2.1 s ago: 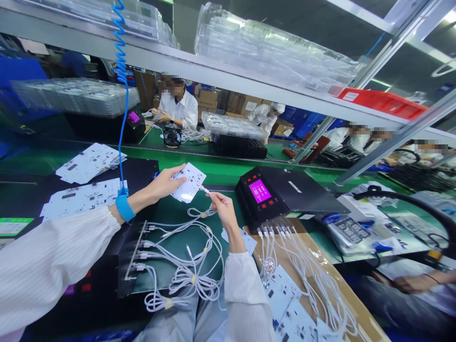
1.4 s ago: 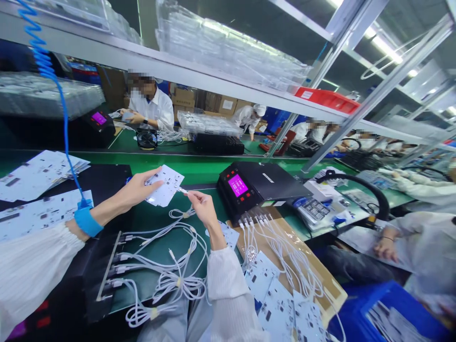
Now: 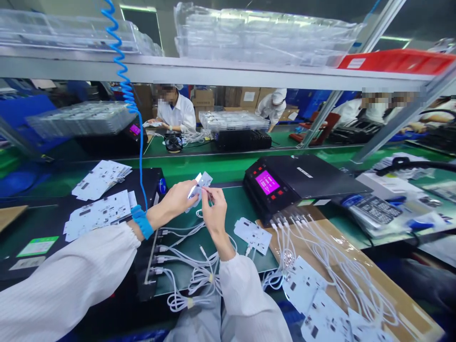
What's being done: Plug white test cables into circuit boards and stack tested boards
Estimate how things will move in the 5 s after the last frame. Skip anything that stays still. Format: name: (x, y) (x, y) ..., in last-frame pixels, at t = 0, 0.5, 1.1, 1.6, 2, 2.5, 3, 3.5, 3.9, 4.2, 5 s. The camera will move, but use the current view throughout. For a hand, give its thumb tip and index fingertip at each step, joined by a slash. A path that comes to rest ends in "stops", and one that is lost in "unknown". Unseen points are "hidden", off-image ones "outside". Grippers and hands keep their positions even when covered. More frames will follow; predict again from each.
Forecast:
white circuit board: (201, 186) (201, 186) (197, 184) (190, 195) (184, 204) (184, 204) (184, 204) (184, 204) (184, 204) hidden hidden
white circuit board: hidden hidden hidden (176, 177) (173, 174) (185, 183) (191, 180) (192, 182) (192, 188) (195, 187) (197, 187)
white test cable: (207, 195) (207, 194) (201, 194) (205, 201) (203, 203) (203, 203) (203, 203) (203, 203) (203, 203) (203, 203) hidden
white test cable: hidden hidden hidden hidden hidden (181, 236) (216, 192) (214, 192) (211, 195) (224, 184) (205, 196)
left hand: (198, 193)/(198, 191) (199, 193)/(197, 193) (194, 196)/(192, 190) (176, 192)/(177, 182) (175, 191)/(176, 180) (187, 191)/(184, 178) (198, 183)/(188, 162) (197, 185)/(188, 163) (198, 188)/(189, 169) (197, 188)/(192, 182) (195, 189)/(194, 196)
right hand: (204, 190)/(200, 188) (203, 189)/(200, 188) (198, 186)/(195, 186) (183, 195)/(181, 196) (193, 216)/(188, 214) (180, 235)/(181, 233) (211, 192)/(211, 189) (210, 192)/(208, 191) (211, 193)/(209, 192) (222, 185)/(219, 182) (199, 189)/(196, 188)

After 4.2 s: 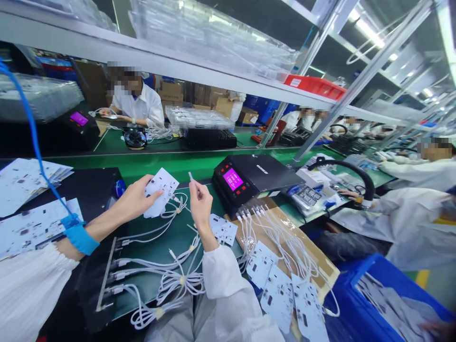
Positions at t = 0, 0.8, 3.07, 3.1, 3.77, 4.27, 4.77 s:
white circuit board: (161, 188) (163, 188) (157, 207) stops
white circuit board: (36, 228) (36, 228) (47, 230) (45, 232) (109, 231) (166, 217) (162, 223)
white test cable: (193, 183) (173, 197) (180, 202) (180, 202) (180, 202) hidden hidden
white test cable: hidden hidden hidden hidden hidden (209, 227) (194, 227)
left hand: (163, 189)/(158, 183) (161, 190)/(160, 198) (15, 263)/(13, 244) (19, 261)/(13, 243) (89, 224)/(77, 199) (171, 219)/(161, 207) (168, 225)/(155, 209)
right hand: (191, 184)/(188, 181) (165, 190)/(162, 190) (108, 196)/(110, 202) (103, 199)/(107, 203) (135, 221)/(140, 205) (209, 225)/(205, 223) (198, 229)/(195, 228)

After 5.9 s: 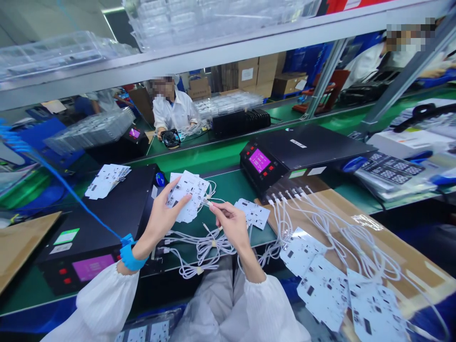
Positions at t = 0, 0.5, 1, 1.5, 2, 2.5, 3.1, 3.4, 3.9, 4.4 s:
white circuit board: (190, 195) (191, 198) (191, 196) (200, 197) (202, 197) (200, 196) (191, 202) (192, 201) (192, 217) (193, 214)
white circuit board: hidden hidden hidden hidden hidden hidden (169, 202) (163, 207) (165, 214) (182, 221)
white test cable: (212, 205) (211, 208) (229, 198) (211, 207) (210, 209) (210, 207) hidden hidden hidden (216, 214)
left hand: (190, 194)/(180, 177) (194, 198)/(185, 180) (194, 196)/(185, 186) (201, 204)/(198, 194) (203, 206)/(203, 196) (200, 204)/(200, 193) (184, 208)/(161, 196) (182, 210)/(156, 201) (177, 220)/(160, 207) (187, 224)/(182, 214)
right hand: (210, 206)/(208, 205) (210, 208)/(208, 208) (230, 200)/(229, 199) (205, 204)/(200, 200) (205, 203)/(200, 202) (201, 199)/(197, 199) (193, 195)/(192, 196) (196, 193)/(194, 194) (191, 211)/(191, 211) (225, 240)/(221, 233)

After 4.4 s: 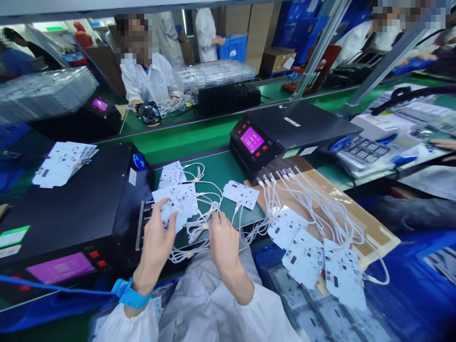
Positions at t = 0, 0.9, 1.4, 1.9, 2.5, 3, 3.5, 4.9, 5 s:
white circuit board: (170, 206) (165, 225) (157, 228) (157, 235) (160, 233) (155, 209) (153, 221) (165, 215) (167, 212)
white test cable: (214, 209) (200, 224) (191, 230) (189, 240) (191, 236) (177, 223) (166, 224) hidden hidden
left hand: (176, 210)/(168, 199) (168, 221)/(138, 196) (162, 219)/(135, 193) (163, 227)/(154, 198) (168, 228)/(156, 196) (158, 210)/(156, 199) (165, 218)/(166, 213) (154, 248)/(149, 221) (120, 288)/(109, 257)
right hand: (216, 222)/(212, 215) (207, 228)/(207, 226) (197, 233)/(196, 231) (194, 242)/(192, 242) (195, 236)/(194, 236) (178, 223)/(170, 216) (166, 221)/(158, 214) (168, 201)/(165, 201) (165, 200)/(162, 201)

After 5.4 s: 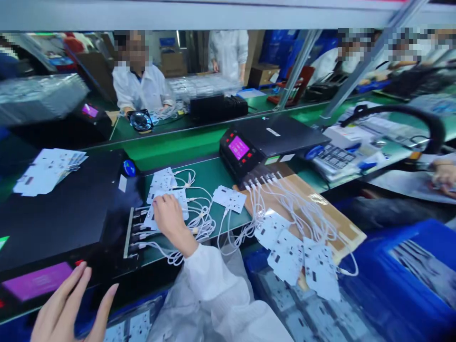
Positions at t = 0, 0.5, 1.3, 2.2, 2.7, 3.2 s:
white circuit board: (229, 199) (229, 199) (224, 200) (223, 230) (200, 226) (234, 227)
white test cable: (224, 224) (224, 224) (224, 224) (239, 249) (237, 257) hidden
right hand: (155, 205)/(154, 205) (158, 211)/(155, 207) (229, 193)/(240, 195) (254, 242)/(241, 239) (223, 272)/(220, 256) (264, 257)/(260, 244)

